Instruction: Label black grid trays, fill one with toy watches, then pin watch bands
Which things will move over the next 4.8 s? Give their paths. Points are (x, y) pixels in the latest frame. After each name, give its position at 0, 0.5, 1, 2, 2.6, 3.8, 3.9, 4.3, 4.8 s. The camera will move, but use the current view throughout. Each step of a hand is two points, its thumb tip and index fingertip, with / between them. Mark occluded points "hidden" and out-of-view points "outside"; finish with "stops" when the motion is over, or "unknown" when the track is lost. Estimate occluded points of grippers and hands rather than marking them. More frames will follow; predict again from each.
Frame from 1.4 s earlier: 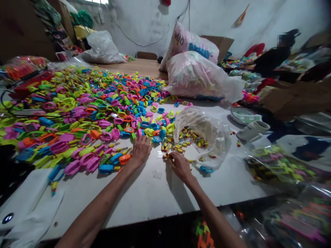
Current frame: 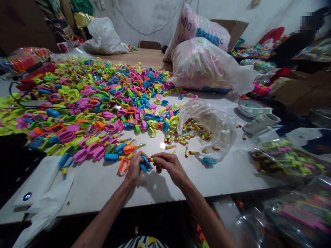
blue toy watch: (145, 164) (142, 170) (143, 171) hidden (134, 149) stops
yellow toy watch: hidden hidden hidden hidden (146, 160) (143, 177) (143, 180) (143, 179) (143, 185)
small yellow pin: (152, 159) (149, 162) (151, 165) hidden hidden (144, 151) stops
small yellow pin: hidden hidden hidden (165, 149) (157, 153) (154, 168) (155, 172) (154, 172) (155, 177)
left hand: (145, 160)/(147, 160) (145, 166)/(148, 168) (145, 170)/(148, 174) (150, 135)/(154, 131) (150, 151)/(149, 156) (152, 170)/(147, 177) (153, 172)/(148, 178) (153, 170)/(148, 179) (153, 179)/(148, 183)
right hand: (154, 158)/(150, 159) (153, 161)/(149, 160) (154, 164)/(150, 166) (167, 151)/(166, 152) (159, 154)/(156, 155) (155, 172)/(151, 167) (156, 175)/(152, 170) (154, 175)/(152, 171) (155, 180)/(151, 180)

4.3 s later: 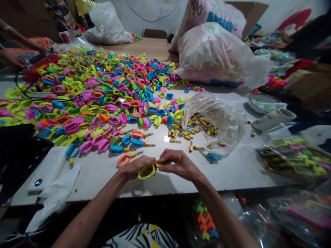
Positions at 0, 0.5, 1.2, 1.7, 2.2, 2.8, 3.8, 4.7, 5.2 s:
yellow toy watch: (147, 172) (147, 177) hidden hidden (115, 138) stops
green toy watch: hidden hidden hidden hidden (142, 142) (142, 159) hidden (120, 141) (120, 141)
pink toy watch: hidden hidden hidden hidden (149, 126) (149, 126) (149, 126) (146, 158) (146, 154)
small yellow pin: (158, 165) (159, 169) (148, 143) (138, 141) (126, 138) (126, 138) hidden hidden hidden
small yellow pin: hidden hidden (167, 142) (168, 141) (161, 139) (151, 151) hidden (132, 139) (132, 139)
small yellow pin: hidden hidden hidden hidden hidden hidden (173, 135) (155, 146) (154, 151)
left hand: (157, 163)/(152, 171) (157, 172)/(152, 175) (148, 143)/(147, 135) (142, 126)/(140, 122) (142, 139)/(145, 139) (146, 156)/(149, 156) (138, 136)/(136, 136) (151, 148)/(148, 143) (145, 153)/(150, 144)
right hand: (159, 168)/(156, 164) (158, 173)/(155, 173) (171, 143)/(170, 145) (170, 142)/(169, 145) (159, 140)/(158, 139) (152, 153)/(148, 150) (174, 137)/(175, 134) (156, 147)/(154, 147) (153, 153)/(153, 152)

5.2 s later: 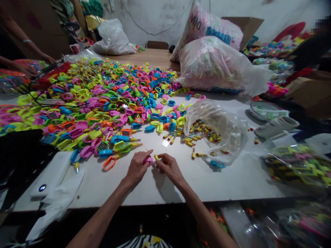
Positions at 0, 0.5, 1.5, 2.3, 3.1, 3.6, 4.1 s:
pink toy watch: (149, 161) (151, 162) (149, 167) hidden (129, 154) stops
blue toy watch: (150, 128) (150, 128) (150, 128) (155, 134) (152, 154) (148, 153) hidden
small yellow pin: (157, 158) (157, 160) (156, 166) hidden hidden (139, 147) (139, 147)
small yellow pin: hidden hidden hidden (170, 142) (160, 152) (158, 158) (159, 166)
left hand: (148, 160)/(153, 150) (154, 164)/(154, 161) (156, 171)/(155, 170) (157, 137)/(156, 136) (157, 156)/(155, 155) (152, 159)/(154, 159) (155, 168)/(159, 165)
right hand: (156, 160)/(155, 158) (158, 161)/(156, 161) (158, 170)/(156, 169) (171, 143)/(170, 145) (161, 151)/(161, 161) (160, 159)/(153, 158) (161, 167)/(161, 175)

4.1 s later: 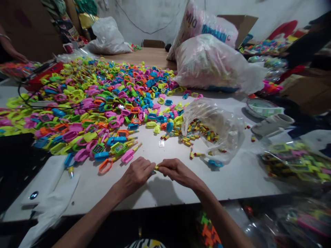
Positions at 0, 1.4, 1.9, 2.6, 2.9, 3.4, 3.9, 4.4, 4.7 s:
yellow toy watch: hidden (139, 156) (143, 169) (141, 168) (135, 166) (126, 162) stops
yellow toy watch: (151, 125) (151, 125) (151, 125) (151, 125) (151, 125) (153, 132) (148, 152) (150, 157) (150, 161)
small yellow pin: (156, 167) (147, 143) stops
small yellow pin: hidden (160, 143) (150, 160) (148, 167) hidden hidden hidden hidden hidden
small yellow pin: hidden hidden hidden hidden (162, 133) (163, 134) (154, 149) (154, 154) (154, 158)
left hand: (153, 169)/(156, 167) (142, 153)/(141, 153) (147, 165)/(146, 166) (150, 169)/(145, 173) (142, 135)/(139, 136) (157, 133)/(155, 132) (154, 152)/(152, 139) (154, 157)/(156, 154) (154, 163)/(153, 161)
right hand: (158, 168)/(159, 176) (160, 144)/(157, 144) (153, 161)/(150, 161) (150, 169)/(146, 170) (163, 135)/(160, 133) (162, 134)/(161, 136) (154, 148)/(151, 148) (154, 154)/(151, 155) (155, 159)/(155, 163)

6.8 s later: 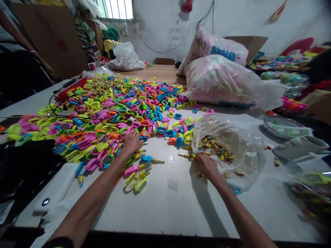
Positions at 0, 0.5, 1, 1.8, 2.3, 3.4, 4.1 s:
blue toy watch: (143, 138) (152, 151) (155, 170) (158, 179) (151, 178) hidden hidden
orange toy watch: hidden (151, 139) (151, 139) (151, 139) (151, 139) (160, 162) (154, 173)
small yellow pin: (193, 156) (181, 159) (166, 166) (164, 174) (159, 176) hidden hidden
small yellow pin: hidden hidden hidden hidden hidden (168, 162) (163, 169)
left hand: (142, 141)/(141, 141) (153, 154)/(150, 149) (164, 173)/(160, 167) (165, 182)/(164, 177) (156, 179)/(151, 179) (157, 160)/(160, 154) (160, 173)/(159, 172)
right hand: (199, 159)/(196, 160) (180, 159)/(179, 160) (168, 166)/(171, 166) (167, 178)/(163, 178) (170, 172)/(167, 165) (168, 160)/(169, 158) (163, 168)/(161, 166)

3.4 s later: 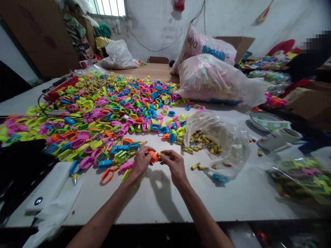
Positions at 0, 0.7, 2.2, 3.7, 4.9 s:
orange toy watch: (153, 156) (148, 167) (152, 177) (134, 153) (134, 153)
orange toy watch: (165, 137) (165, 137) (165, 137) (158, 139) (151, 175)
small yellow pin: (161, 156) (156, 162) (160, 175) hidden hidden
small yellow pin: hidden hidden hidden (177, 143) (158, 165)
left hand: (150, 155)/(154, 150) (153, 167)/(153, 166) (159, 179)/(157, 176) (157, 142)/(158, 140) (153, 174)/(153, 176)
right hand: (161, 154)/(162, 153) (155, 161)/(155, 160) (160, 177)/(158, 175) (179, 146)/(176, 146) (161, 162)/(162, 160)

